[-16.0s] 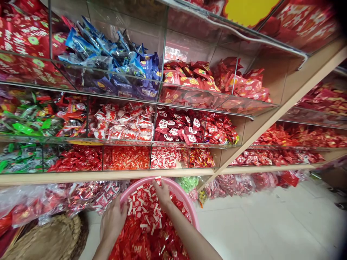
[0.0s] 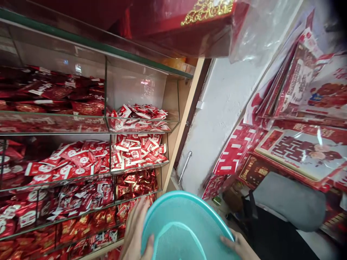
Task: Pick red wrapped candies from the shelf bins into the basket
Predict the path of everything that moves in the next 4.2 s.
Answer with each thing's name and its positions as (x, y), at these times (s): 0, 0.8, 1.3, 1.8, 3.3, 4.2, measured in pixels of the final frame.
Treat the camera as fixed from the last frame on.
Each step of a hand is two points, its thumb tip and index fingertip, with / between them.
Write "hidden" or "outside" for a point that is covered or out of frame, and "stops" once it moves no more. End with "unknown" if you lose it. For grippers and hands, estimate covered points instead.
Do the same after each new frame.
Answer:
teal plastic basket: (184, 235) outside outside (132, 257) outside outside
right hand: (222, 235)/(218, 233) (185, 238)/(184, 236) (167, 229)/(168, 227) (156, 218)/(160, 219) (122, 236)/(125, 237) (128, 181)/(133, 186)

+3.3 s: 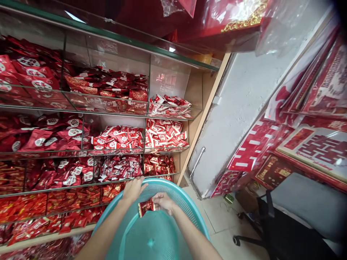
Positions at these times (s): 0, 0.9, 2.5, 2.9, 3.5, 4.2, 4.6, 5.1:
teal plastic basket: (152, 230) (147, 217) (148, 227) (148, 225) (146, 223) (146, 224) stops
red candy packet with gold ends: (147, 207) (135, 201) stops
red candy packet with gold ends: hidden hidden hidden hidden hidden (156, 167) (146, 190) (143, 200)
left hand: (147, 182)/(144, 181) (141, 180)/(139, 178) (140, 184)/(138, 182) (139, 184)/(138, 183) (134, 184)/(132, 181) stops
right hand: (150, 199)/(152, 201) (152, 160)/(156, 164) (159, 202)/(157, 201) (155, 190)/(157, 194) (156, 167)/(151, 163) (158, 163)/(157, 165) (151, 188)/(154, 189) (147, 197)/(150, 198)

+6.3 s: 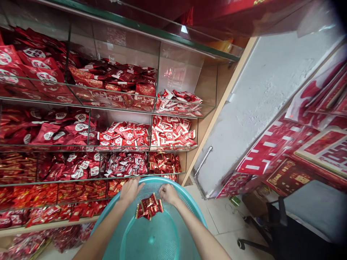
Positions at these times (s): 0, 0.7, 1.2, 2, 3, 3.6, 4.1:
red candy packet with gold ends: hidden hidden (157, 167) (159, 174) (165, 207) stops
right hand: (161, 192)/(159, 195) (160, 170)/(161, 178) (155, 170)/(156, 169) (163, 169)/(162, 172) (166, 194)/(166, 192) (167, 187)/(167, 188) (161, 164)/(163, 159)

